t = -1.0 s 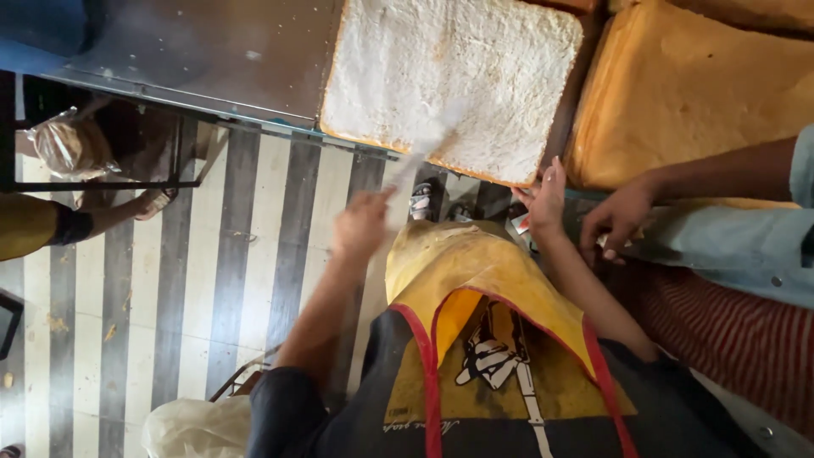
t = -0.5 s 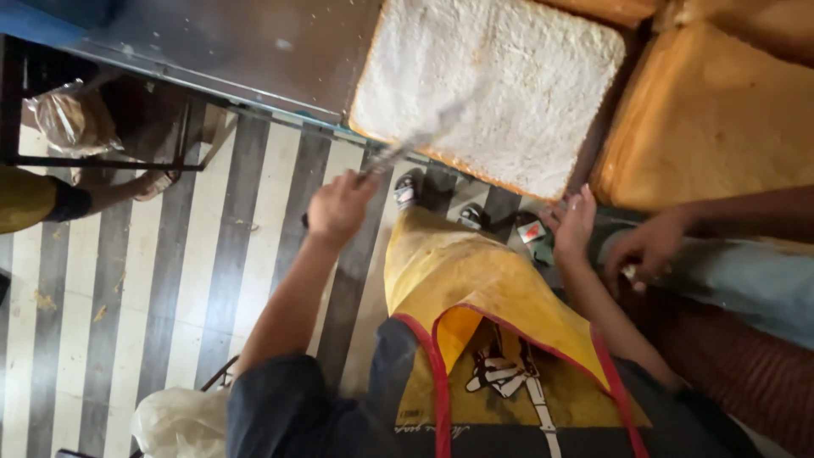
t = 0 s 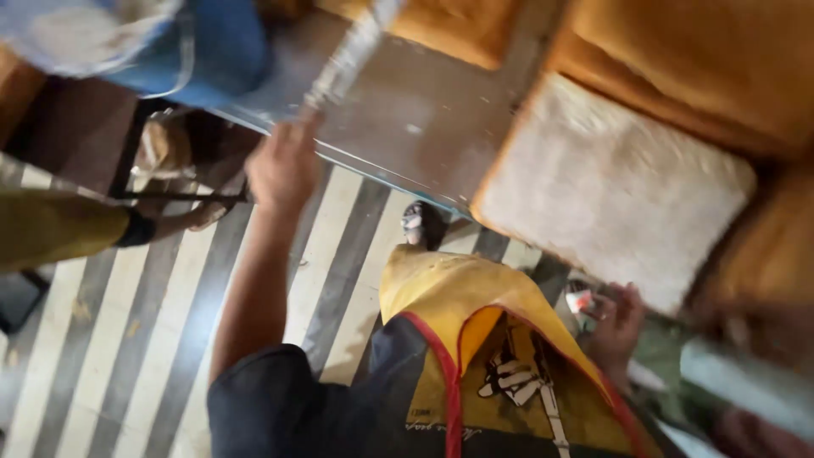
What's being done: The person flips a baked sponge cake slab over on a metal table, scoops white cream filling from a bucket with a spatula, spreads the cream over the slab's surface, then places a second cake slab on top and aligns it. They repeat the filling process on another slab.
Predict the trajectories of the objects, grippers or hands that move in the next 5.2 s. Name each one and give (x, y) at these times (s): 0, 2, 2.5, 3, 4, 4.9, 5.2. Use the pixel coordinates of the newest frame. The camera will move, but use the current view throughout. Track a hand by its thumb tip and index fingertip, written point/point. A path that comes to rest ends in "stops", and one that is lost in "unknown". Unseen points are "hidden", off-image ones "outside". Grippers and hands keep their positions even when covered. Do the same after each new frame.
long metal spatula: (341, 66) (127, 100) hidden hidden hidden hidden hidden
golden sponge cake slab: (693, 61) hidden (630, 50) (675, 57) (587, 175) (566, 186) (568, 174)
left hand: (306, 137)/(317, 116) (446, 209)/(444, 205) outside/(489, 6) outside (450, 188)/(446, 172) (463, 120)/(463, 104) (451, 153)/(446, 135)

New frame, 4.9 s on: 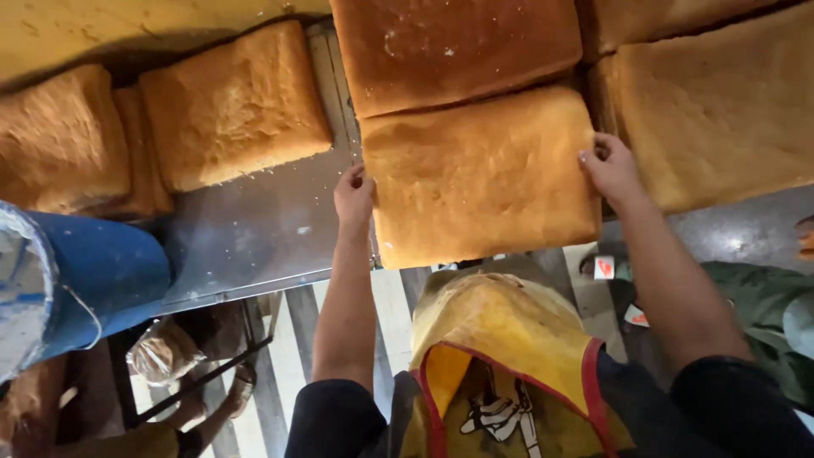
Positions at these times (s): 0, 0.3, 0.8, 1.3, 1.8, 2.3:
golden sponge cake slab: (481, 178) (468, 172) (469, 181) (478, 176) (493, 163) (490, 171)
left hand: (370, 178)/(365, 165) (371, 212)/(362, 200) (391, 251)/(375, 232) (383, 246)/(368, 232) (391, 245)/(380, 241) (398, 232)/(384, 224)
right hand: (581, 151)/(586, 137) (576, 160)/(584, 150) (579, 179)/(588, 169) (592, 204)/(599, 195) (605, 202)/(611, 189) (583, 187)/(601, 170)

